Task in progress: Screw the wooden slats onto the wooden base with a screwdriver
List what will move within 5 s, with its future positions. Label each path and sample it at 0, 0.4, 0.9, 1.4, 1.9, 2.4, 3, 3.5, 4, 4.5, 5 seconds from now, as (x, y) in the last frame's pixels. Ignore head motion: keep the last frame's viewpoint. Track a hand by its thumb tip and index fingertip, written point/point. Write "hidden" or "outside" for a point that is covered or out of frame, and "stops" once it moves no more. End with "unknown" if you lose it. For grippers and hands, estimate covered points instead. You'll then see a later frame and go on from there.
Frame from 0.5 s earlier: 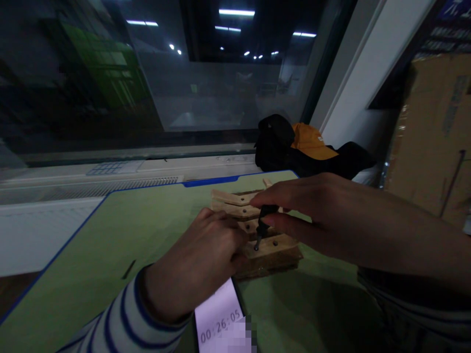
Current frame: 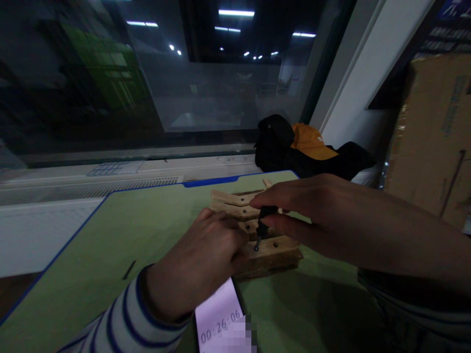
left hand: (249, 251)/(243, 257) (251, 251)/(244, 260) (245, 252)/(244, 258) (250, 253)/(248, 254) (267, 238)/(265, 234) (269, 238)/(266, 240) (265, 238)/(266, 241) (267, 238)/(268, 242) (268, 239)/(267, 241) (265, 238)/(265, 247) (267, 238)/(269, 245)
right hand: (271, 214)/(262, 224) (269, 216)/(259, 224) (272, 216)/(270, 230) (271, 217)/(269, 230) (266, 220)/(262, 229) (263, 222)/(254, 222) (266, 222)/(256, 221) (264, 222)/(258, 227) (264, 224)/(251, 228) (265, 227)/(248, 229) (265, 224)/(254, 229)

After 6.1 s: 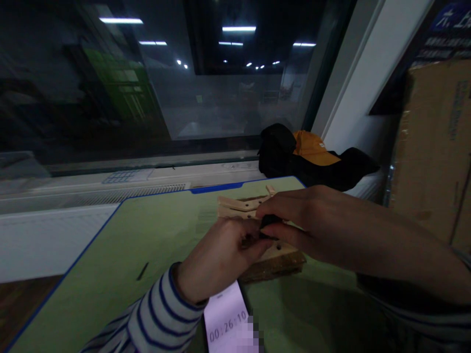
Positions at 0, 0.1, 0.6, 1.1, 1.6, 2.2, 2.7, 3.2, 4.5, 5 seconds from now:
left hand: (270, 241)/(271, 245) (268, 241)/(271, 244) (267, 241)/(270, 247) (269, 243)/(268, 250) (266, 243)/(268, 248) (265, 244)/(269, 247) (265, 243)/(269, 248) (256, 263)/(256, 266) (249, 256)/(251, 260) (250, 256)/(250, 261)
right hand: (271, 229)/(263, 232) (271, 229)/(264, 231) (270, 229)/(260, 230) (267, 228)/(256, 229) (267, 227)/(264, 231) (266, 230)/(259, 233) (268, 230)/(260, 233) (263, 227)/(262, 229) (264, 230)/(261, 223) (261, 229)/(251, 222)

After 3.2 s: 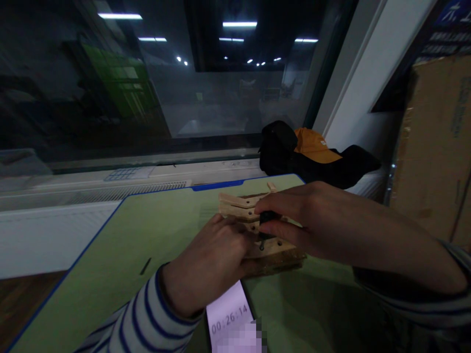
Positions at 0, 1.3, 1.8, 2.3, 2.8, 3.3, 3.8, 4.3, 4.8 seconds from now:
left hand: (257, 259)/(257, 262) (250, 252)/(253, 256) (251, 252)/(251, 257) (249, 252)/(251, 256) (249, 252)/(249, 256) (250, 252)/(249, 257) (251, 253)/(251, 255) (270, 238)/(267, 237) (266, 234)/(272, 239)
right hand: (265, 223)/(263, 225) (265, 226)/(262, 220) (263, 225)/(253, 218) (268, 219)/(259, 218) (265, 221)/(260, 217) (264, 225)/(259, 219) (264, 223)/(257, 216) (264, 225)/(257, 219) (266, 221)/(260, 219)

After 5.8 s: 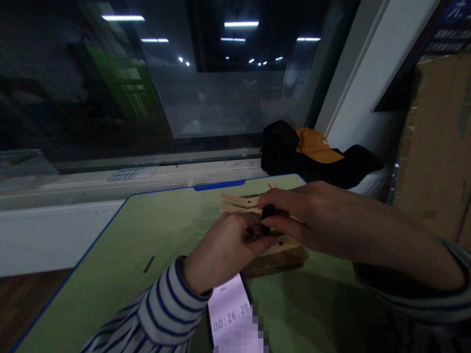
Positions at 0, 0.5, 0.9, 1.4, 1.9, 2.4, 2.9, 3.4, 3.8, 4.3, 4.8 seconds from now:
right hand: (269, 218)/(267, 216) (270, 224)/(265, 224) (270, 222)/(258, 218) (265, 220)/(267, 220) (268, 219)/(264, 221) (270, 223)/(259, 224) (265, 222)/(267, 223) (266, 224)/(261, 224) (265, 225)/(259, 220) (265, 225)/(263, 227) (267, 229)/(259, 228)

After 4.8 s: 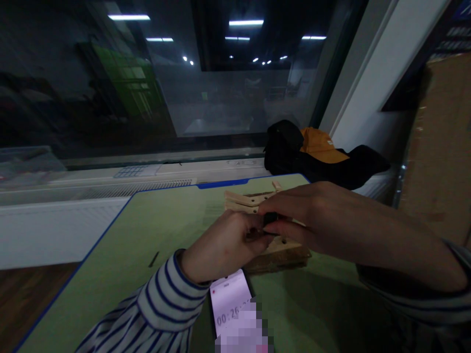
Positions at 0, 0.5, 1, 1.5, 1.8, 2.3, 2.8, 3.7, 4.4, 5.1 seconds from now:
left hand: (269, 238)/(275, 243) (274, 237)/(275, 242) (276, 238)/(276, 237) (273, 252)/(282, 241) (260, 251)/(256, 258) (257, 246)/(253, 256) (271, 240)/(273, 238) (274, 233)/(280, 237) (273, 237)/(278, 237) (267, 241)/(278, 244)
right hand: (271, 227)/(264, 226) (273, 224)/(261, 222) (271, 220)/(266, 216) (270, 224)/(263, 220) (269, 222)/(267, 221) (269, 224)/(266, 221) (268, 224)/(265, 220) (267, 220)/(264, 213) (269, 224)/(265, 222) (269, 226)/(265, 224)

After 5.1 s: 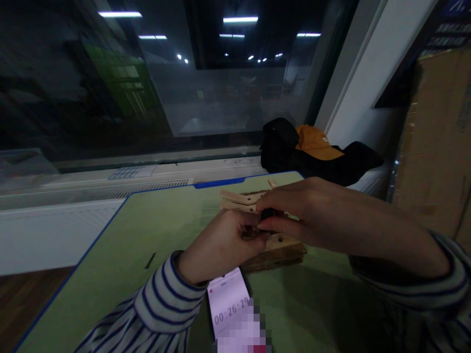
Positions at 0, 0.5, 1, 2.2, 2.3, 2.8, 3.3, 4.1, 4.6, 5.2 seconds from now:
short black screwdriver: (267, 217) (266, 218) (265, 216) (266, 222) (266, 222) (265, 221) (264, 220) (264, 221) (264, 222) (263, 225)
left hand: (263, 239)/(274, 241) (270, 235)/(274, 238) (274, 235)/(274, 233) (271, 237)/(276, 241) (271, 237)/(276, 240) (270, 237)/(272, 242) (270, 237)/(270, 242) (269, 238)/(265, 243) (269, 239)/(274, 242) (267, 244)/(272, 241)

